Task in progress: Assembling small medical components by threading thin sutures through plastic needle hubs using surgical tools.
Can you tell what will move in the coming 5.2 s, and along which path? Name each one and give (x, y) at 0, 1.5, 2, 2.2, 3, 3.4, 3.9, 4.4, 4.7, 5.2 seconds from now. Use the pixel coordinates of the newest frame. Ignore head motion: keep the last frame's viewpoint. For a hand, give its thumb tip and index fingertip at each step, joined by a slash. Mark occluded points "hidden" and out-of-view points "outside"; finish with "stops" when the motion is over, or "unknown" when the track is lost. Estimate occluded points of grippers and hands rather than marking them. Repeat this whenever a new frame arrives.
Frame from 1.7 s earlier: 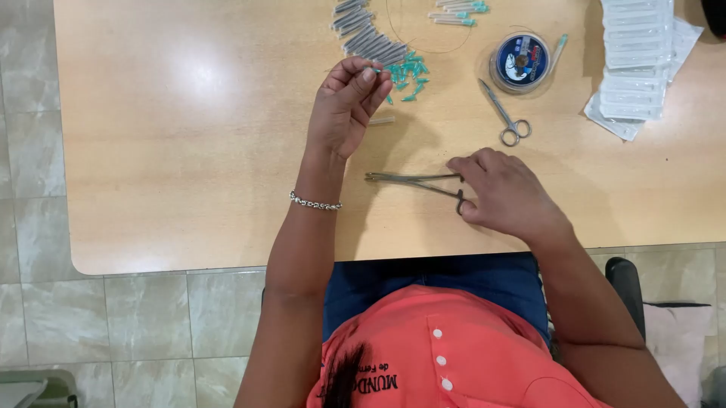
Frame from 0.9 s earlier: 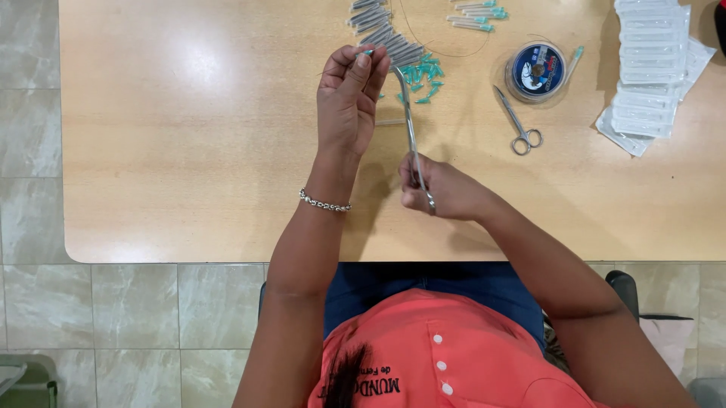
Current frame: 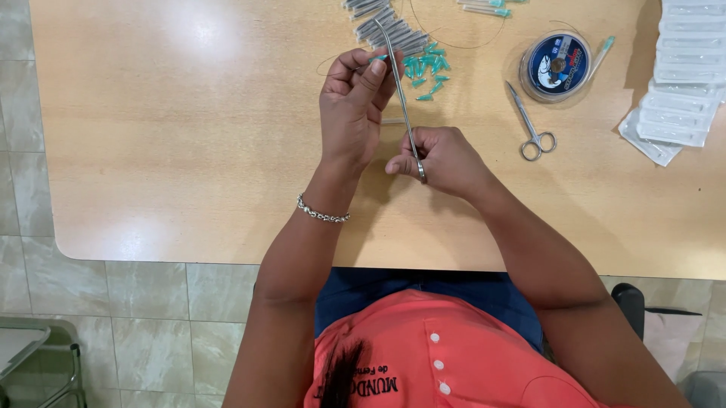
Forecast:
curved steel forceps: (404, 104) (406, 107) (405, 106) (406, 107) (406, 102) (417, 116) (427, 181) stops
green needle hub: (382, 58) (384, 58) hidden hidden hidden (386, 59) (361, 47) (430, 104) (443, 117) hidden
thin suture thread with needle: (329, 60) (331, 65) (329, 65) (328, 64) (311, 44) (323, 31) (323, 58) (449, 109) (450, 118) hidden
left hand: (380, 67)/(372, 61) (380, 62)/(387, 58) (378, 61)/(386, 60) (378, 61)/(384, 59) (381, 66)/(385, 66) (378, 68)/(385, 61) (353, 56)/(365, 50) (419, 103)/(431, 101) (437, 118)/(446, 117) (339, 60)/(348, 51)
right hand: (384, 166)/(411, 164) (389, 167)/(420, 165) (387, 168)/(418, 165) (387, 167)/(416, 165) (392, 153)/(431, 147) (392, 186)/(420, 169) (457, 227)/(463, 178) (452, 135)/(465, 116) (450, 121)/(457, 117) outside

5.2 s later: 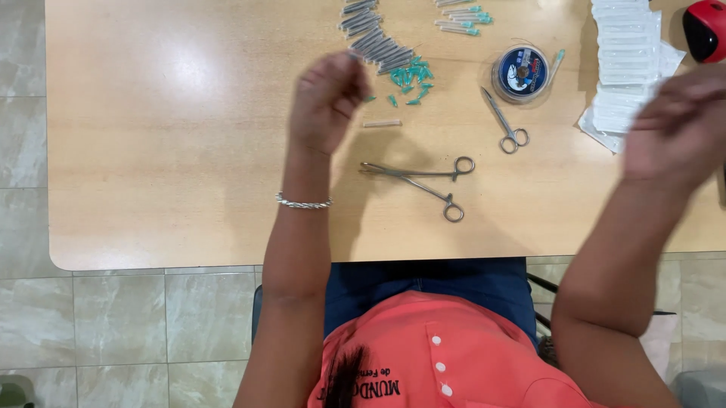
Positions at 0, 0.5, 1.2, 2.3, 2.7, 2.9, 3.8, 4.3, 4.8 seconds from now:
left hand: (345, 65)/(352, 59) (329, 58)/(331, 48) (416, 84)/(421, 107) (433, 103)/(431, 109) (436, 108)/(429, 113) (432, 108)/(430, 108) (435, 113)/(432, 114) stops
right hand: (718, 77)/(721, 70) (674, 65)/(677, 53) (435, 93)/(443, 109) (438, 95)/(460, 77) (435, 97)/(456, 76) (439, 94)/(453, 76) (442, 89)/(455, 80) (440, 93)/(454, 83) (444, 89)/(456, 79)

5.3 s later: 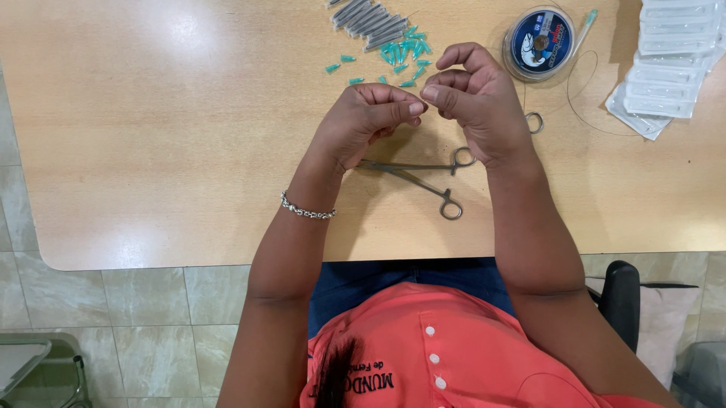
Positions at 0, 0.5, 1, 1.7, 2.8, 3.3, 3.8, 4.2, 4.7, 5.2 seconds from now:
curved steel forceps: (419, 176) (419, 176) (440, 185) (447, 187) (438, 150) stops
thin suture thread with needle: (568, 100) (482, 43) (482, 34) (487, 43) (512, 102) (510, 97) (509, 93) (564, 111) (483, 111) (477, 129)
left hand: (421, 110)/(419, 112) (405, 98)/(405, 91) (401, 95)/(399, 88) (402, 95)/(400, 89) (429, 127)/(433, 110) (428, 126)/(435, 111) (427, 126)/(434, 113) (425, 123)/(431, 114) (416, 116)/(424, 103) (421, 130)/(429, 118)
right hand: (425, 93)/(443, 67) (436, 181)/(439, 141) (485, 215)/(487, 185) (445, 252)/(468, 210) (489, 220)/(415, 208) (475, 222)/(417, 213) (449, 210)/(430, 221) (467, 212)/(414, 216) (488, 215)/(411, 217) (494, 209)/(415, 217)

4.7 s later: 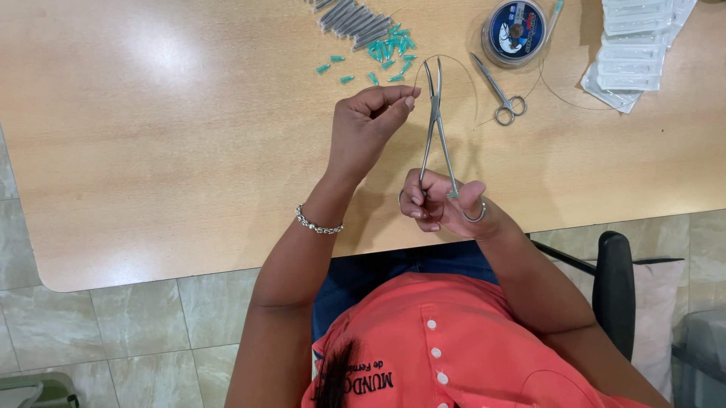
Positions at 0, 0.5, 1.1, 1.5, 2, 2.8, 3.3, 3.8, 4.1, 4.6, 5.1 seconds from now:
curved steel forceps: (437, 134) (434, 131) (434, 135) (434, 135) (433, 135) (426, 139) (428, 140) (428, 141) (453, 141) (411, 162) (410, 163)
thin suture thread with needle: (474, 91) (470, 108) (465, 115) (454, 133) (458, 139) (461, 142) (461, 144) (458, 145) (443, 111) (454, 113) (393, 92)
left hand: (412, 101)/(418, 89) (417, 115)/(424, 103) (417, 114)/(423, 104) (414, 113)/(421, 100) (416, 117)/(421, 104) (412, 115)/(415, 103) (413, 116)/(415, 105) (413, 117)/(414, 106) (391, 98)/(397, 83) (365, 81)/(368, 72) (387, 104)/(387, 99)
right hand: (490, 187)/(414, 201) (495, 181)/(418, 201) (491, 180)/(431, 205) (476, 179)/(439, 204) (479, 175)/(435, 205) (459, 186)/(433, 208) (466, 189)/(433, 210) (461, 188)/(438, 210) (434, 210)/(446, 189) (465, 192)/(445, 145) (392, 83)/(395, 86)

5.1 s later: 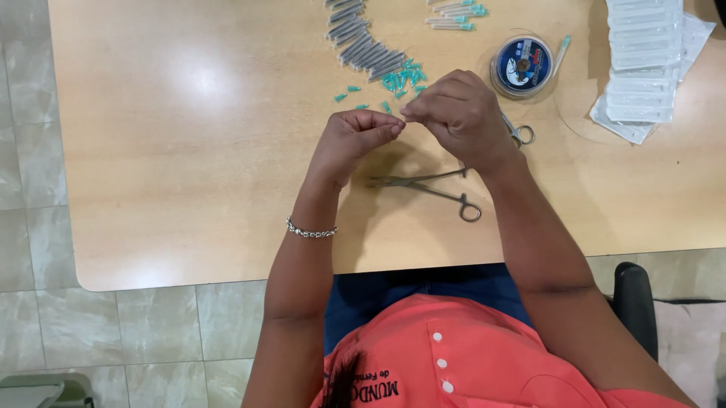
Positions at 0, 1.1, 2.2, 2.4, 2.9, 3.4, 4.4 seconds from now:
left hand: (400, 130)/(400, 125) (411, 137)/(417, 118) (386, 131)/(393, 104) (387, 127)/(389, 111) (402, 135)/(405, 114) (398, 118)/(399, 94) (410, 137)/(401, 117)
right hand: (404, 111)/(406, 114) (416, 110)/(417, 112) (423, 108)/(422, 113) (420, 115)/(419, 120) (422, 111)/(421, 119) (415, 110)/(416, 115) (433, 105)/(435, 92)

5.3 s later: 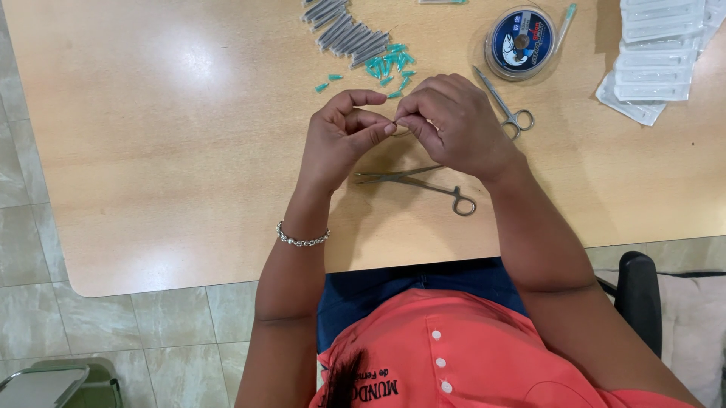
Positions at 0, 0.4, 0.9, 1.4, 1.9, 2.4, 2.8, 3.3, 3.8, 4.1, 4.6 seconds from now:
thin suture thread with needle: (395, 124) (395, 122) (382, 118) (394, 108) (398, 100) (396, 104) (392, 107) (387, 108) (392, 110) stops
clear plastic needle cap: hidden hidden hidden (374, 121) (363, 113) (381, 111) (384, 112) (381, 110) (387, 114) stops
left hand: (393, 128)/(383, 102) (393, 122)/(383, 96) (380, 123)/(368, 100) (373, 121)/(362, 118) (370, 113)/(373, 102) (383, 113)/(385, 103) (385, 117)/(387, 103) (385, 114)/(380, 97) (387, 117)/(381, 98) (386, 114)/(378, 97) (392, 117)/(384, 102)
right hand: (399, 115)/(402, 116) (383, 141)/(374, 97) (383, 120)/(379, 116) (404, 96)/(401, 101) (408, 90)/(407, 91) (405, 92)/(405, 93) (403, 95)/(401, 99) (396, 96)/(395, 100) (392, 116)/(389, 99) (400, 110)/(396, 96) (396, 106)/(394, 104)

